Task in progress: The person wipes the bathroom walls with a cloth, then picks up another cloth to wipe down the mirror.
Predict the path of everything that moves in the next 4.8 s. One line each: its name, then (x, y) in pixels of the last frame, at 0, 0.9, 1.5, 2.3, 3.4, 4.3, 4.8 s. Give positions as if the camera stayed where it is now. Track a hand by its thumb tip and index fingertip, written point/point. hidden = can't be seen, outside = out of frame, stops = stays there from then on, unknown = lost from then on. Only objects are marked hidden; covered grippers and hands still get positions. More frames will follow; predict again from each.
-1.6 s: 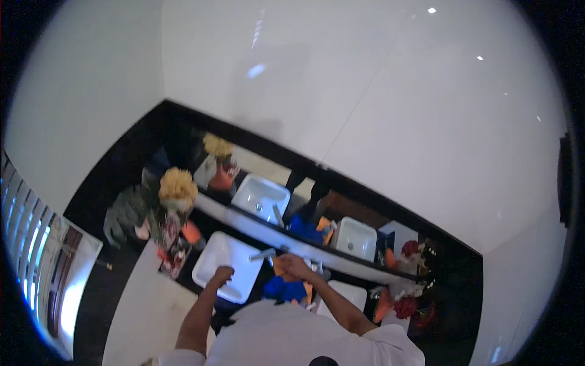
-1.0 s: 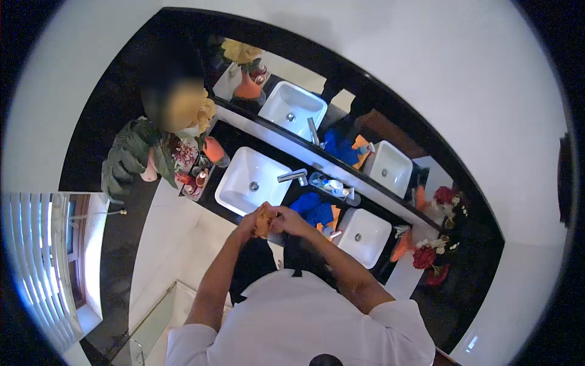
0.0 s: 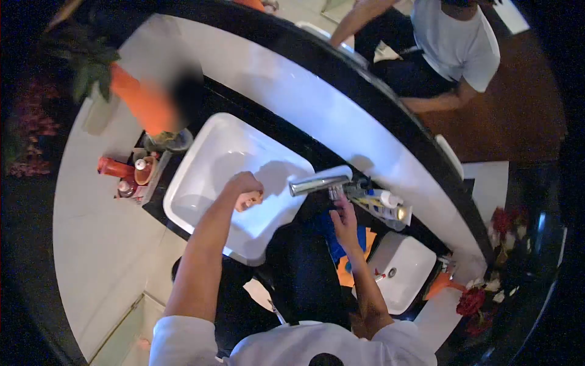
crumpled peach-orange cloth: (249, 199) (262, 196) stops
left hand: (260, 199)/(250, 194) (270, 190)/(255, 179) (361, 231)/(346, 225) (273, 177)/(278, 187) (262, 174)/(266, 169) (261, 190)/(256, 183) (265, 190)/(260, 184)
right hand: (335, 211)/(338, 201) (348, 240)/(352, 234) (373, 234)/(377, 228) (349, 203)/(348, 209) (326, 211)/(327, 212) (270, 187)/(250, 192) (276, 191)/(273, 184)

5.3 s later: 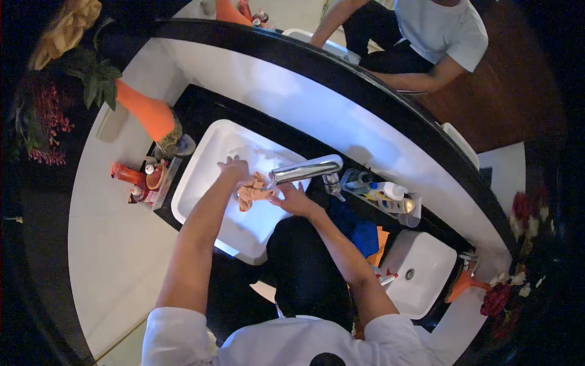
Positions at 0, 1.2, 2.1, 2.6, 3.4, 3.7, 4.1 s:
bright blue cloth: (365, 238) (371, 242) (399, 235) (429, 230) (409, 223) (392, 200) (407, 196)
darker blue towel: (343, 218) (343, 218) (343, 218) (343, 218) (343, 218) (343, 218) (357, 237)
left hand: (248, 178)/(242, 167) (248, 186)/(247, 179) (247, 122)/(248, 113) (397, 211)/(405, 191) (395, 212)/(395, 196) (398, 199)/(397, 186) (409, 193)/(406, 184)
right hand: (270, 200)/(274, 175) (350, 228)/(367, 218) (414, 233)/(408, 221) (463, 218)/(445, 209) (433, 223)/(430, 223) (369, 244)/(373, 241) (369, 233)/(359, 231)

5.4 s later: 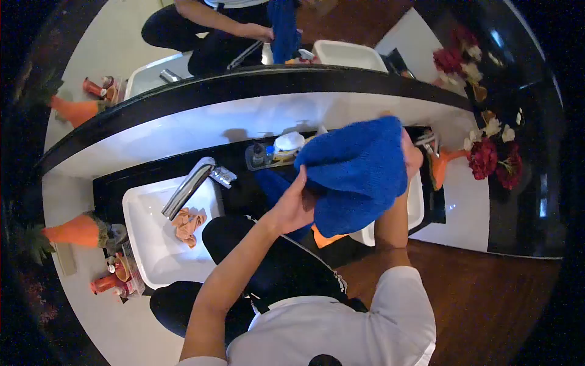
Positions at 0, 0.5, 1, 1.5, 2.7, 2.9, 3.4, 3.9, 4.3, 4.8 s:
bright blue cloth: (274, 188) (274, 188) (306, 193) (336, 168) (317, 285) stops
darker blue towel: (355, 174) (184, 143) (100, 247) (109, 220) (60, 206) (48, 206) (38, 246) (33, 195) (39, 161) (113, 261)
left hand: (302, 164)/(329, 175) (129, 148)/(119, 111) (78, 281)/(27, 240) (93, 258)/(40, 213) (28, 213)/(34, 200) unknown
right hand: (421, 147)/(387, 117) (289, 150)/(267, 156) (319, 186)/(317, 182) (367, 178)/(365, 177) (58, 132)/(75, 140) (40, 119)/(54, 139) (47, 181)/(41, 189) (29, 94)/(36, 69) (85, 10)/(110, 35) (87, 163)/(96, 166)

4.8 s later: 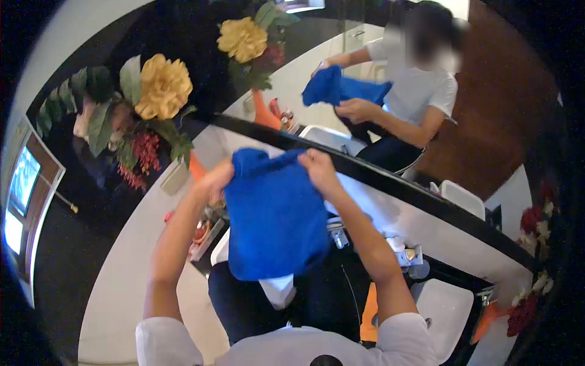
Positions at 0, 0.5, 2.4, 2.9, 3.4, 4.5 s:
darker blue towel: (276, 215) (241, 172) (278, 192) (329, 182) (354, 139) (244, 4)
left hand: (253, 168)/(261, 167) (213, 148)/(223, 149) (256, 175)/(255, 159) (306, 174)/(300, 155) (327, 93)/(330, 82) (208, 21)/(196, 25)
right hand: (299, 160)/(300, 166) (273, 165)/(286, 160) (307, 176)/(303, 172) (321, 165)/(328, 147) (424, 148)/(431, 145) (216, 20)/outside

